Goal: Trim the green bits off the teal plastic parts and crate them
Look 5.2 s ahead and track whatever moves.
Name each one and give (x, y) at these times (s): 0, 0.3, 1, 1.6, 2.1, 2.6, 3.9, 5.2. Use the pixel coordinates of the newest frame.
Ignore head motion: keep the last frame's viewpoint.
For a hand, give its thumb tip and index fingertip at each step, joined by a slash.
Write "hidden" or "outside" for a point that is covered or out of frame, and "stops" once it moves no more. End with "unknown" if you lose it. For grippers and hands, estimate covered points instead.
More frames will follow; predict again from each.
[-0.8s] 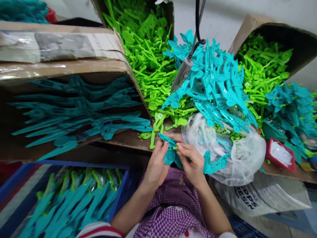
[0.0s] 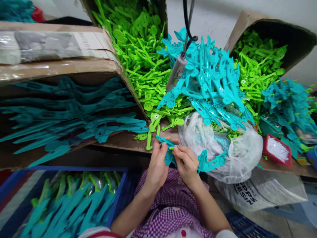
teal plastic bow-shaped part: (203, 162) (201, 158) (194, 157) (192, 160) (192, 151) (190, 150) (190, 148) (208, 170)
small green plastic peg: hidden hidden hidden hidden (229, 141) (226, 144) (221, 146) (249, 179)
left hand: (167, 142)/(168, 137) (165, 138)/(167, 135) (171, 140)/(161, 133) (210, 169)/(213, 159) (206, 162)/(213, 158) (206, 159)/(211, 155) (205, 159)/(211, 156) unknown
right hand: (175, 154)/(172, 149) (173, 152)/(169, 144) (217, 131)/(216, 128) (216, 129)/(216, 129) (229, 140)/(227, 136) (225, 144)/(223, 145) (221, 147)/(221, 147) (258, 177)/(249, 173)

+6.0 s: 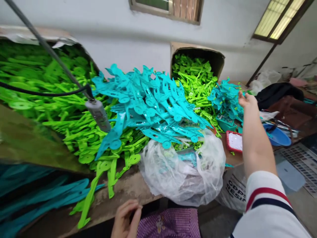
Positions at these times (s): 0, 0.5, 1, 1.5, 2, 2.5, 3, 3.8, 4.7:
teal plastic bow-shaped part: hidden hidden (156, 98) (162, 102) (172, 179) (171, 176) (168, 178) (164, 181) (164, 184)
small green plastic peg: hidden hidden hidden hidden hidden hidden (163, 165) (127, 194) (126, 204)
left hand: (141, 210)/(137, 206) (150, 214)/(153, 207) (138, 213)/(140, 208) (128, 189)/(123, 171) (127, 197)/(125, 191) (130, 201)/(129, 192) (127, 203)/(124, 193) (126, 201)/(129, 197) (126, 203)/(128, 201)

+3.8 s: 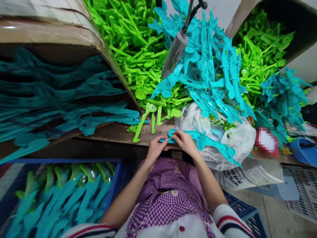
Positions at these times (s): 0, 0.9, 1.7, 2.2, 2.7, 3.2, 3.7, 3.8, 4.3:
teal plastic bow-shaped part: (202, 140) (200, 142) (198, 141) (196, 143) (192, 139) (189, 137) (189, 137) (189, 137) (187, 132)
small green plastic peg: (173, 135) (169, 142) (167, 137) (172, 141) (167, 141) (164, 142) (163, 141) (162, 141) (165, 132)
left hand: (169, 140)/(168, 138) (167, 141)/(167, 140) (165, 139)/(156, 130) (200, 149)/(201, 142) (211, 148)/(215, 141) (207, 144)/(210, 138) (207, 144)/(210, 137) (207, 144)/(210, 137) (212, 147)/(227, 145)
right hand: (174, 137)/(172, 136) (170, 143)/(171, 143) (216, 126)/(214, 125) (215, 123)/(214, 122) (234, 147)/(232, 145) (227, 152)/(223, 148) (222, 155)/(217, 150) (221, 155)/(216, 150) (235, 164)/(235, 151)

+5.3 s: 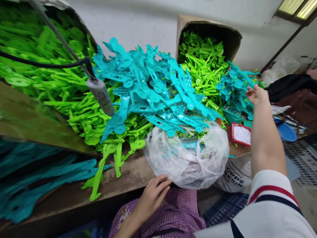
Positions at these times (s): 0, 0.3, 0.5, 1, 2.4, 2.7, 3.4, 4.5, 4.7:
teal plastic bow-shaped part: hidden hidden (180, 84) (186, 82) (177, 183) (171, 181) (176, 174) (169, 183) (170, 177)
teal plastic bow-shaped part: hidden hidden hidden (182, 78) (178, 168) (171, 170) (175, 165) (157, 175) (160, 171)
small green plastic peg: hidden hidden hidden hidden hidden hidden hidden (142, 160) (139, 166)
left hand: (166, 189)/(172, 181) (169, 174)/(174, 168) (171, 167)/(175, 162) (174, 166)/(178, 163) (167, 192)/(164, 189) (164, 182)/(170, 172) (166, 186)/(170, 175) (159, 190)/(162, 178) (156, 184)/(161, 175)
right hand: (258, 84)/(255, 85) (212, 99)/(213, 96) (186, 109)/(192, 96) (201, 95)/(200, 91) (202, 191)/(202, 178) (179, 169)/(178, 158) (193, 147)/(193, 145) (139, 164)/(142, 158) (138, 169)/(141, 165)

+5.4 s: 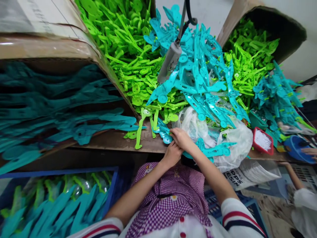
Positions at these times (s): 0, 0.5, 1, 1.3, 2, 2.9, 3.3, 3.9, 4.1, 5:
teal plastic bow-shaped part: (199, 151) (200, 151) (203, 155) (196, 155) (194, 157) (188, 159) (189, 159) (191, 151) (191, 151) (187, 147)
teal plastic bow-shaped part: (188, 143) (195, 142) (195, 146) (189, 144) stops
left hand: (182, 150)/(187, 148) (182, 151)/(188, 147) (190, 156)/(193, 149) (185, 156)/(185, 150) (184, 160)/(189, 149) (184, 164)/(186, 152) (184, 164)/(187, 150) (178, 153)/(183, 144) (180, 152)/(184, 142) (179, 149)/(182, 138)
right hand: (171, 135)/(168, 133) (179, 135)/(177, 131) (211, 123)/(209, 125) (210, 122)/(208, 124) (193, 134)/(190, 129) (158, 137)/(157, 137) (158, 136)/(157, 137) (215, 154)/(212, 148) (226, 134)/(223, 132) (230, 135)/(229, 136)

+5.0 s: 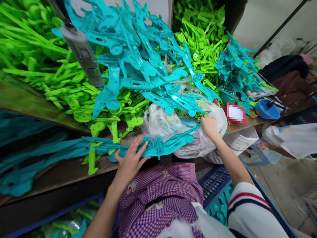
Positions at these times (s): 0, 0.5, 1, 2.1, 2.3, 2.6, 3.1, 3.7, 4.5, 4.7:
left hand: (149, 154)/(149, 142) (156, 157)/(154, 143) (159, 157)/(161, 145) (182, 145)/(183, 140) (181, 145)/(183, 140) (181, 145)/(183, 140) (180, 147)/(183, 143) (178, 150)/(181, 147) (177, 155)/(180, 152) (177, 155)/(180, 152)
right hand: (202, 120)/(202, 121) (199, 119)/(200, 121) (184, 135)/(185, 138) (190, 134)/(190, 132) (190, 133)/(189, 132) (188, 133)/(185, 132) (192, 127)/(191, 124) (191, 122)/(193, 123) (182, 135)/(181, 134) (181, 134)/(181, 136)

